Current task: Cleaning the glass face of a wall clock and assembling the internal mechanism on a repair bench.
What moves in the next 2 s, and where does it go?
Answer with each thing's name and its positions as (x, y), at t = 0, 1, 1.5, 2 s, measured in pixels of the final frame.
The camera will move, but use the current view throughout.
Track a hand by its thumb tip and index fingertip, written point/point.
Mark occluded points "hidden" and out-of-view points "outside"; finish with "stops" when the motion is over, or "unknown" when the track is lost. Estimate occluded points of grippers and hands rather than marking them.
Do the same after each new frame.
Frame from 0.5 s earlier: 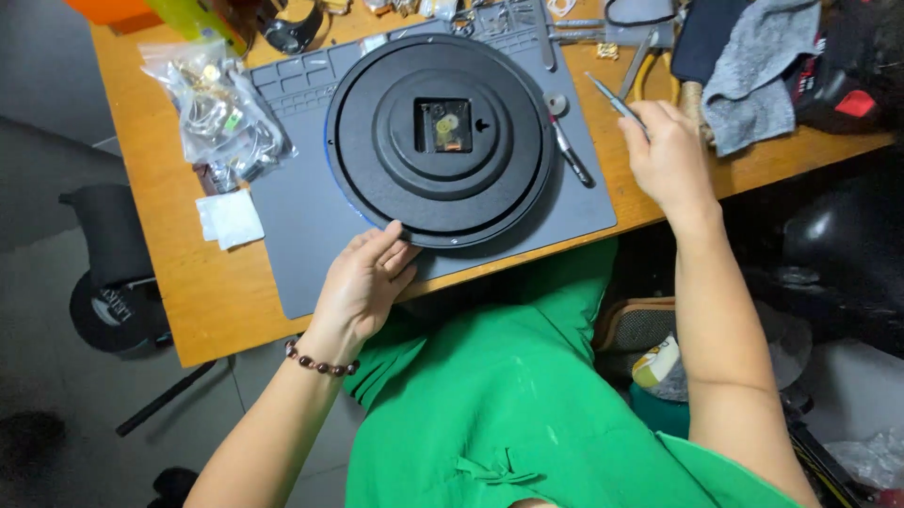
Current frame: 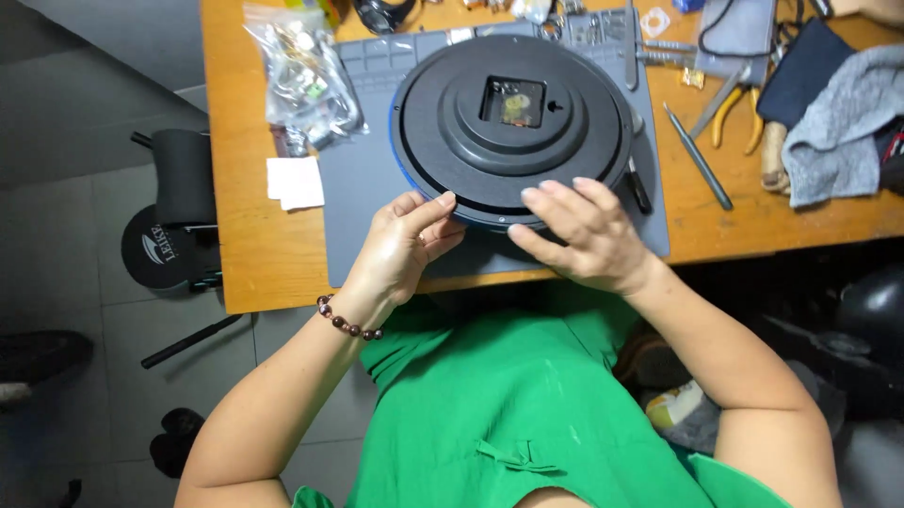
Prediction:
round blue-rimmed wall clock: (510, 130) outside hidden hidden
left hand: (451, 196)/(444, 205) (361, 108)/(363, 96) (381, 153)/(407, 136) (383, 159)/(416, 138)
right hand: (528, 234)/(509, 230) outside unknown

